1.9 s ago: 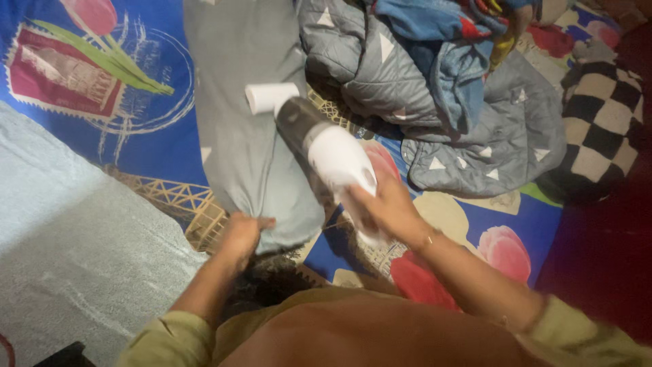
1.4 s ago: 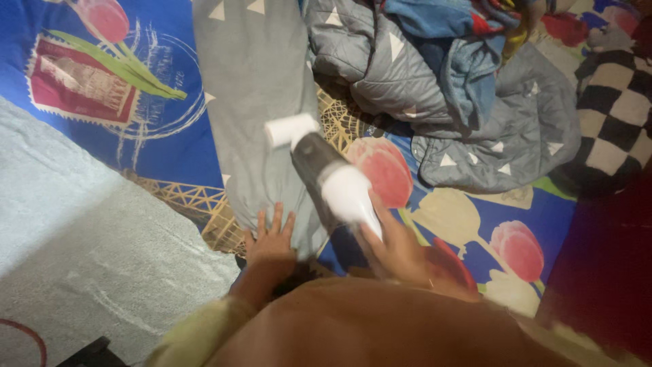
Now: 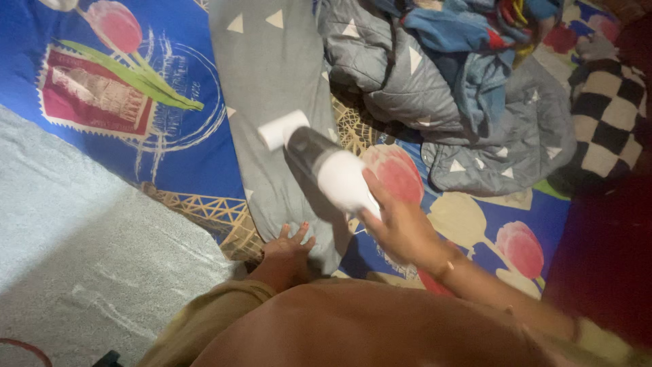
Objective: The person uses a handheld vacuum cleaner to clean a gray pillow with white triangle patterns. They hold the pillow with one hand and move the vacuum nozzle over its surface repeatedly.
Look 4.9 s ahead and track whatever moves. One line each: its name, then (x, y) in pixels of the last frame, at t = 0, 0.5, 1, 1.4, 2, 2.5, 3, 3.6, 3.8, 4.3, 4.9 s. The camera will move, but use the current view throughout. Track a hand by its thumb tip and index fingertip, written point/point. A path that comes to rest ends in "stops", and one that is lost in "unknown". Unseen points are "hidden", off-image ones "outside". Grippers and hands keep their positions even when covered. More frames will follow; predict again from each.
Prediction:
white handheld vacuum cleaner: (331, 170) (300, 141) (355, 197) (356, 145) (396, 205) (387, 160) (373, 185) (328, 146) (350, 173) (365, 167) (360, 192)
long gray pillow with white triangles: (279, 117) (273, 113) (275, 114) (284, 114) (295, 114) (296, 114) (294, 119) (290, 118) (283, 122) (286, 122) (279, 123)
left hand: (315, 281)/(313, 236) (311, 276)/(309, 237) (306, 271)/(310, 238) (304, 277)/(308, 237) (302, 261)/(313, 237) (304, 277)/(307, 238) (308, 268)/(310, 237) (302, 220)/(272, 218) (293, 215)/(275, 229) (291, 239)/(284, 242) (280, 278)/(270, 277)
right hand: (361, 216)/(368, 170) (331, 186)/(332, 140) (380, 249)/(396, 210) (373, 175)/(389, 144) (423, 250)/(429, 218) (404, 194)/(414, 160) (406, 228)/(407, 188) (356, 190)/(357, 145) (375, 221)/(383, 177) (390, 211)/(398, 176) (390, 241)/(395, 205)

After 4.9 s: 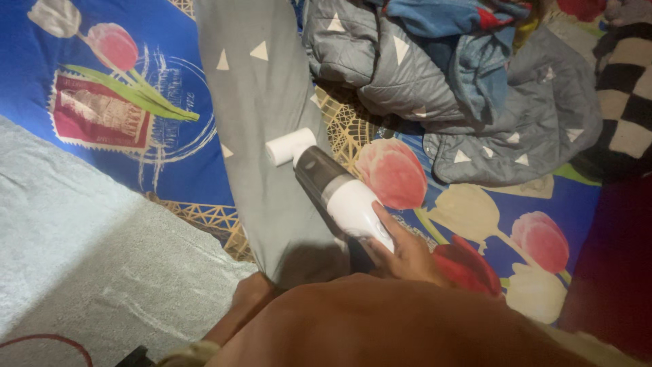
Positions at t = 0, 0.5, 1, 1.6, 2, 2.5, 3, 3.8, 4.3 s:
white handheld vacuum cleaner: (340, 195) (313, 122) (308, 178) (301, 164) (350, 180) (357, 155) (368, 189) (374, 204) (359, 174)
left hand: (275, 281)/(266, 280) (293, 244)/(293, 215) (292, 257)/(295, 231) (287, 262)/(289, 232) (275, 265)/(290, 229) (284, 260)/(289, 229) (287, 262)/(287, 230) (295, 267)/(291, 230) (276, 269)/(288, 231)
right hand: (372, 245)/(379, 207) (331, 158)/(341, 123) (344, 227)/(342, 185) (336, 209)/(335, 168) (375, 225)/(384, 191) (375, 190)/(387, 155) (388, 234)/(398, 195) (401, 248)/(407, 208) (383, 215)/(389, 173)

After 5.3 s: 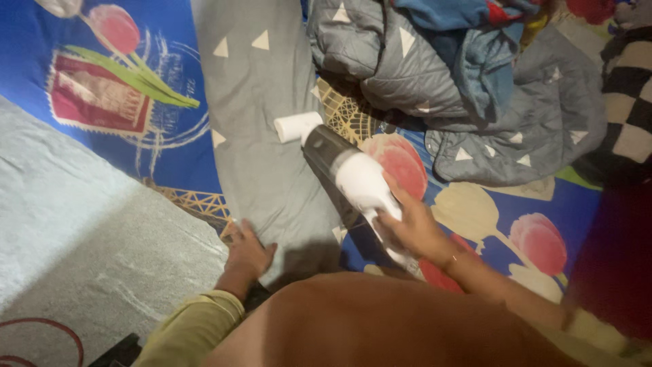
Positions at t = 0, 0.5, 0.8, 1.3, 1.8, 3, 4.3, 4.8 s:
white handheld vacuum cleaner: (350, 171) (367, 183) (335, 128) (297, 168) (260, 132) (295, 137) (275, 102) (286, 77)
long gray pillow with white triangles: (263, 120) (269, 121) (265, 121) (269, 120) (271, 117) (226, 126) (223, 112) (222, 112)
left hand: (277, 244)/(244, 218) (283, 229)/(264, 237) (278, 230)/(258, 238) (276, 242)/(275, 244) (259, 247)/(258, 249) (162, 235)/(160, 237) (217, 208)/(229, 180) (214, 210)/(229, 181)
right hand: (380, 214)/(386, 173) (389, 223)/(397, 185) (359, 166)/(367, 124) (337, 216)/(334, 168) (298, 179)/(297, 130) (314, 185)/(331, 145) (294, 147)/(308, 110) (301, 118)/(318, 82)

